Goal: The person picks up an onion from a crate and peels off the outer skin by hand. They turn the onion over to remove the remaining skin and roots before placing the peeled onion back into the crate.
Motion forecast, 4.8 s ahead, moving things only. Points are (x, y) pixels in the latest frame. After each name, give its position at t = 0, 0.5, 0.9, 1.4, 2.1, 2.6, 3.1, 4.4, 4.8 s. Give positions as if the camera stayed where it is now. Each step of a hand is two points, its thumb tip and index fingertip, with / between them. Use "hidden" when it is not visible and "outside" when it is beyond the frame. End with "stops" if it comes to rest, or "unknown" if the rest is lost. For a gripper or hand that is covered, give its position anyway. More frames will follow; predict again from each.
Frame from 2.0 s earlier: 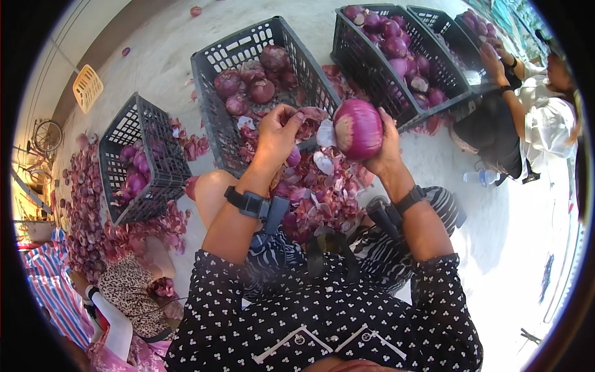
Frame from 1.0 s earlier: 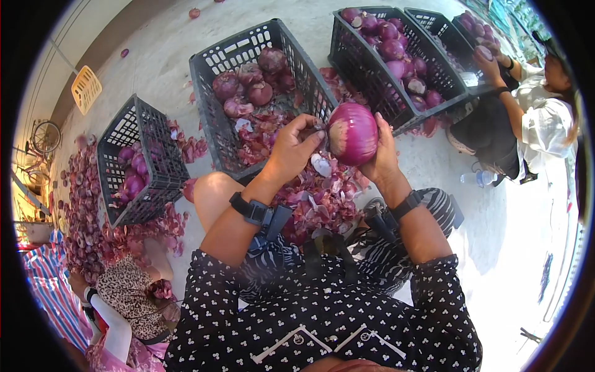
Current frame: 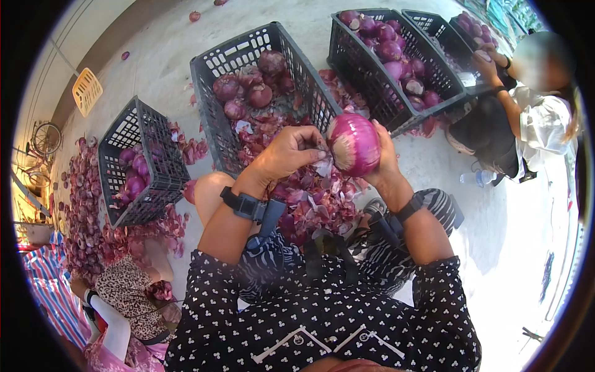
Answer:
large red onion: (353, 144) (352, 151) (365, 128) (358, 135) (363, 126) (335, 131) (321, 130) stops
left hand: (324, 156)/(323, 152) (320, 168)/(319, 162) (328, 168)/(320, 178) (325, 140)/(328, 128) (328, 154)/(326, 157) (332, 143)/(318, 111) (321, 136)/(309, 106) (328, 142)/(304, 111) (328, 144)/(305, 113)
right hand: (374, 120)/(345, 121) (371, 124)/(345, 126) (382, 111)/(358, 105) (377, 117)/(351, 113) (383, 116)/(359, 111) (361, 127)/(347, 113) (352, 139)/(351, 113) (348, 134)/(348, 123) (347, 135)/(346, 127)

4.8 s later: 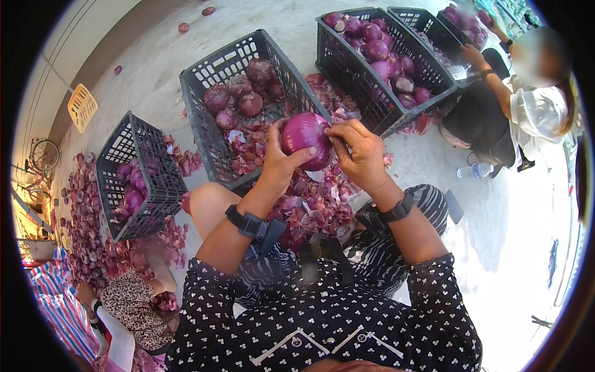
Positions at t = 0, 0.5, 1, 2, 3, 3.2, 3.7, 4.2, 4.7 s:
large red onion: (307, 140) (301, 139) (309, 144) (308, 140) (314, 140) (329, 145) (324, 174) (364, 180) (353, 164)
left hand: (314, 150)/(291, 120) (300, 140)/(289, 121) (315, 153)/(294, 122) (298, 140)/(297, 118) (324, 158)/(297, 119) (316, 158)/(295, 125) (325, 203)/(298, 145) (336, 186)/(333, 172) (330, 171)/(320, 151)
right hand: (333, 139)/(331, 131) (332, 144)/(334, 135) (331, 146)/(331, 138) (360, 120)/(356, 117) (328, 134)/(334, 121) (351, 124)/(327, 127) (366, 152)/(325, 144) (408, 156)/(358, 153) (386, 140)/(347, 143)

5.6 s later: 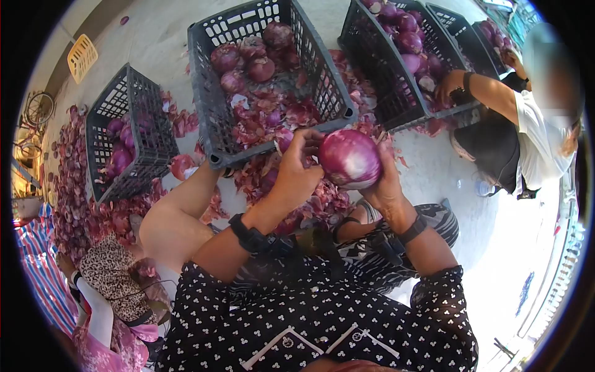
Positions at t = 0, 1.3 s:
large red onion: (351, 159) (373, 156)
left hand: (324, 167)/(322, 139) (309, 143)/(305, 142)
right hand: (384, 139)/(351, 135) (413, 141)/(371, 133)

